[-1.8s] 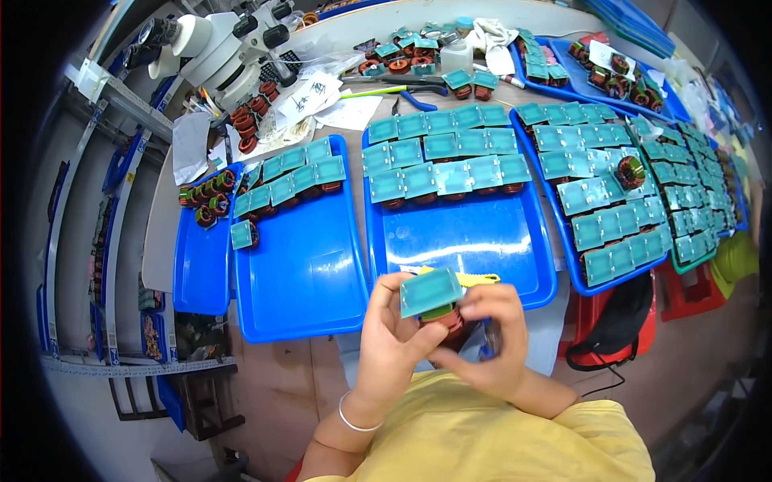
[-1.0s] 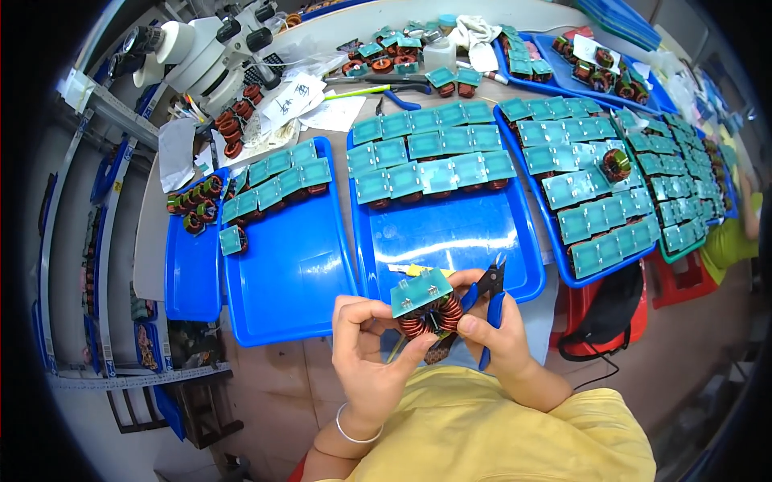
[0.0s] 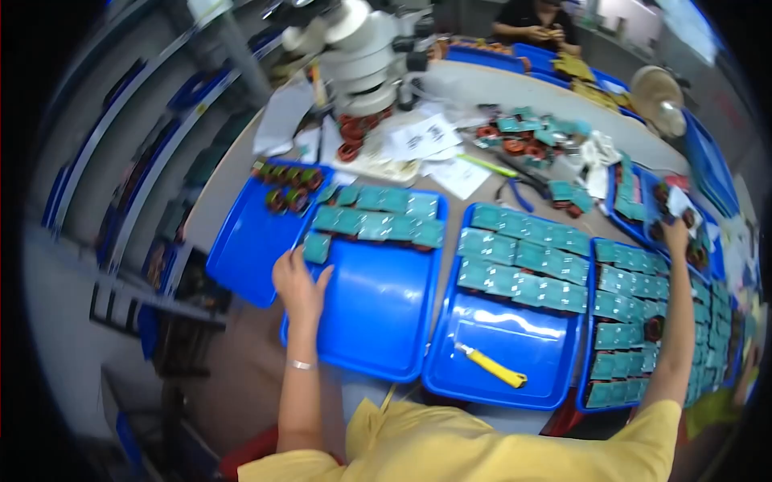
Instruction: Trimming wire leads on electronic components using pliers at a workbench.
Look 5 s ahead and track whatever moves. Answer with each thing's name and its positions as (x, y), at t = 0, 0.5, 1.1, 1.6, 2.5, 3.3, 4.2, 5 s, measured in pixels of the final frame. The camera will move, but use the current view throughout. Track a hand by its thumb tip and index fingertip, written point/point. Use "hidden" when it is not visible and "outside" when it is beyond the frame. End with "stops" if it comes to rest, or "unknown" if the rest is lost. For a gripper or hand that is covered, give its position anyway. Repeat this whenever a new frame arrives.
blue-handled cutting pliers: (667, 305) (661, 303) (469, 413) (464, 438) (447, 465) (448, 424) (451, 440) (453, 457)
copper coil with green board: (317, 248) (320, 278) (409, 446) (421, 443) (419, 453) (420, 421) (410, 448) (413, 469)
left hand: (326, 269)/(298, 249) (331, 283)/(317, 270) (394, 456)/(418, 413) (417, 462)/(416, 403) (435, 475)/(431, 419) (434, 426)/(426, 415) (424, 465)/(423, 428) (425, 476)/(425, 445)
right hand: (663, 220)/(673, 220) (655, 308)/(650, 294) (427, 450)/(444, 416) (416, 458)/(453, 425) (439, 477)/(460, 453) (440, 432)/(454, 426) (444, 450)/(462, 428) (444, 471)/(467, 447)

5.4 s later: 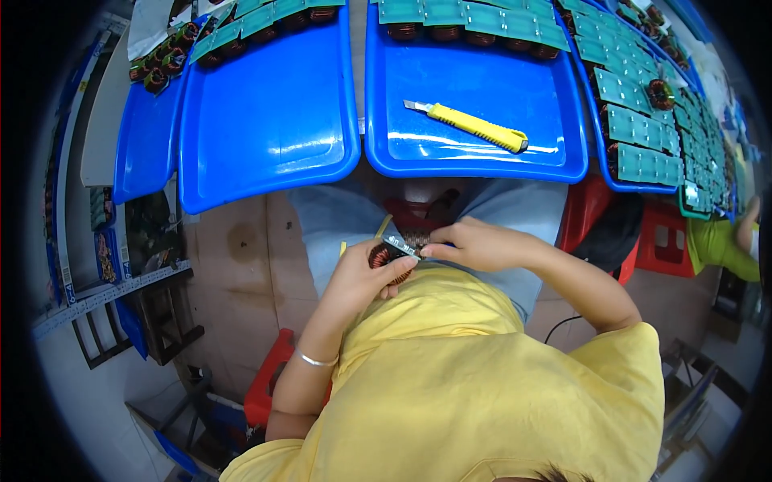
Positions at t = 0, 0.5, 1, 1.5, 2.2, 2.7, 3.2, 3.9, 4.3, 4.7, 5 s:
blue-handled cutting pliers: (437, 249) (433, 237) (439, 263) (442, 271) (432, 249) (506, 235) (552, 74) (557, 80) (591, 97) (521, 139) (484, 174)
copper coil with green board: (393, 254) (397, 259) (399, 289) (403, 300) (400, 255) (466, 241) (551, 67) stops
copper coil with green board: (323, 6) (323, 6) (323, 6) (323, 6) (323, 6) (323, 6) (317, 7) (329, 76) (375, 163) (386, 230) (374, 202)
left hand: (411, 263)/(405, 252) (422, 281)/(409, 237) (424, 312)/(410, 245) (426, 323)/(413, 254) (412, 250)/(413, 264) (457, 290)/(474, 236) (314, 28)/outside (350, 96)/(315, 27) (313, 204)/(355, 123) (303, 241)/(392, 171) (415, 282)/(347, 147)
right hand: (425, 253)/(442, 253) (423, 255)/(444, 232) (432, 291)/(454, 244) (433, 298)/(456, 252) (415, 247)/(444, 261) (489, 268)/(495, 209) (557, 93)/(562, 59) (560, 97)/(564, 65) (548, 111)/(564, 85) (437, 286)/(463, 154) (394, 263)/(445, 148)

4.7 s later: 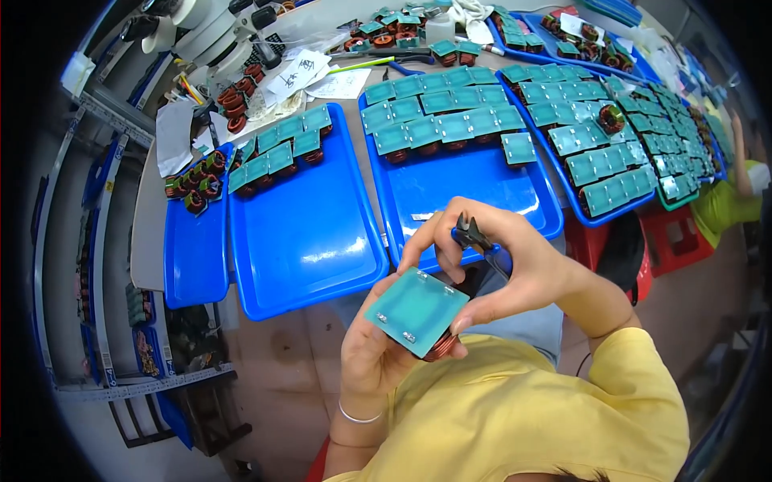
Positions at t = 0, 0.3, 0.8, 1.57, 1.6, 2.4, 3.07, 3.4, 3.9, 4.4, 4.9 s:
blue-handled cutting pliers: (479, 243) (466, 267) (493, 252) (467, 327) (469, 328) (474, 336) (442, 321) (450, 329) (462, 322) (451, 331) (448, 327)
copper coil with green board: (417, 313) (405, 296) (398, 302) (393, 322) (394, 323) (407, 332) (418, 324) (413, 323) (414, 347) (422, 353) (422, 348)
left hand: (370, 326)/(414, 274) (441, 340)/(382, 263) (391, 337)/(375, 268) (445, 351)/(381, 283) (446, 353)/(380, 284) (460, 358)/(400, 295) (427, 318)/(426, 329) (432, 333)/(417, 304) (443, 369)/(409, 319) (455, 381)/(415, 325) (453, 367)/(419, 320)
right hand: (450, 336)/(450, 262) (426, 330)/(440, 259) (482, 277)/(474, 247) (468, 355)/(473, 300) (469, 354)/(475, 302) (474, 362)/(483, 312) (439, 321)/(461, 330) (449, 344)/(459, 316) (461, 339)/(470, 305) (451, 351)/(457, 311) (446, 346)/(452, 310)

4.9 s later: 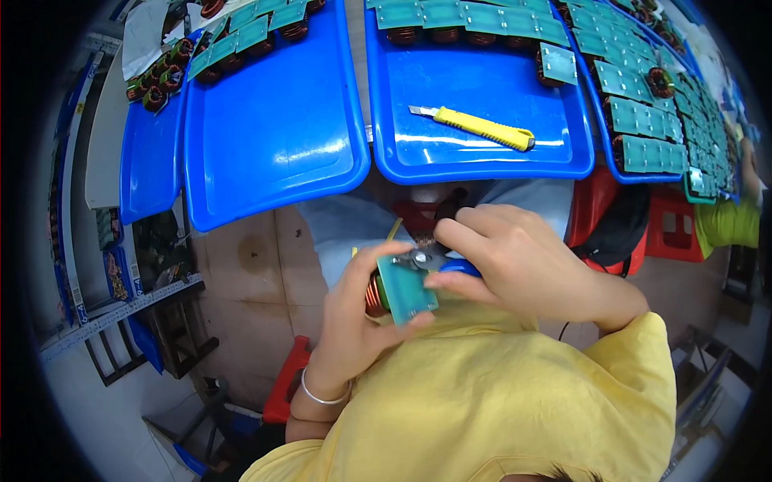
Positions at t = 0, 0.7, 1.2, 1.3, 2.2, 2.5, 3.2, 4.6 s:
blue-handled cutting pliers: (439, 261) (443, 280) (520, 74) (518, 68) (554, 70) (590, 129) (511, 204) (491, 278)
copper coil with green board: (402, 287) (414, 282) (517, 64) (517, 60) (525, 59) stops
copper coil with green board: (288, 18) (288, 18) (288, 18) (288, 20) (444, 99) (453, 128) (368, 190) (417, 261)
left hand: (438, 315)/(402, 245) (419, 284)/(426, 270) (297, 46)/(279, 17) (298, 37)/(280, 4) (478, 195)/(458, 49) (476, 217)/(384, 101) (347, 245)/(373, 127) (462, 303)/(413, 208)
right hand: (434, 286)/(448, 239) (440, 306)/(432, 260) (526, 94)/(519, 52) (527, 90)/(522, 53) (513, 109)/(465, 67) (489, 209)/(496, 105) (495, 255)/(491, 154) (481, 319)/(506, 246)

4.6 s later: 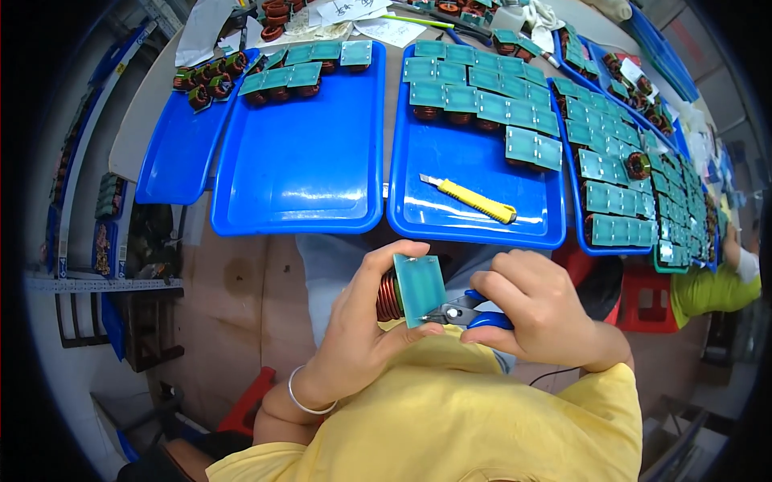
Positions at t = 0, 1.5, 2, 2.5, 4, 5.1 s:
blue-handled cutting pliers: (468, 313) (433, 295) (429, 298) (417, 287) (490, 144) (489, 248)
copper coil with green board: (414, 290) (389, 315) (391, 320) (387, 300) (493, 136) (491, 138)
copper coil with green board: (304, 77) (304, 77) (304, 77) (304, 77) (306, 86) (386, 227)
left hand: (443, 329)/(417, 251) (415, 348)/(392, 285) (418, 355)/(395, 286) (411, 321)/(392, 284) (311, 100)/(305, 70) (381, 246)/(378, 189)
right hand: (457, 345)/(482, 290) (427, 317)/(447, 275) (422, 324)/(443, 278) (411, 300)/(430, 286) (493, 163)/(500, 132) (450, 276)/(454, 231)

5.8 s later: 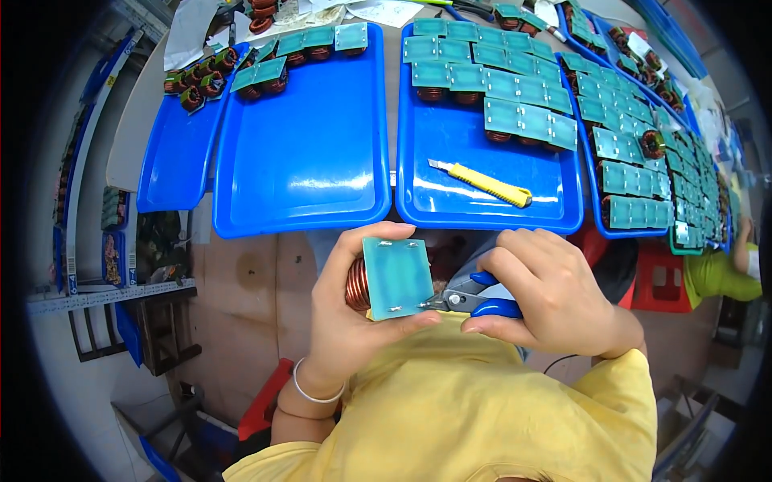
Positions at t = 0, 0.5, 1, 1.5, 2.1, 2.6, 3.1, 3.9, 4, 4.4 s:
blue-handled cutting pliers: (473, 299) (475, 313) (434, 287) (435, 280) (454, 290) (459, 297) (453, 293) (434, 287) (430, 291) (455, 124)
copper coil with green board: (393, 278) (399, 293) (394, 281) (392, 283) (398, 309) (405, 322) (404, 314) (404, 299) (405, 301) (460, 118)
left hand: (444, 324)/(392, 227) (457, 350)/(399, 244) (411, 290)/(400, 276) (409, 294)/(404, 274) (430, 346)/(400, 280) (439, 364)/(405, 290) (439, 354)/(402, 284) (397, 320)/(421, 289) (400, 326)/(426, 288) (310, 123)/(303, 96)
right hand: (465, 329)/(490, 270) (469, 339)/(492, 285) (426, 299)/(443, 296) (428, 288)/(447, 290) (450, 311)/(474, 275) (456, 320)/(481, 281) (450, 315)/(473, 281) (421, 333)/(424, 281) (419, 332)/(421, 279) (459, 152)/(466, 113)

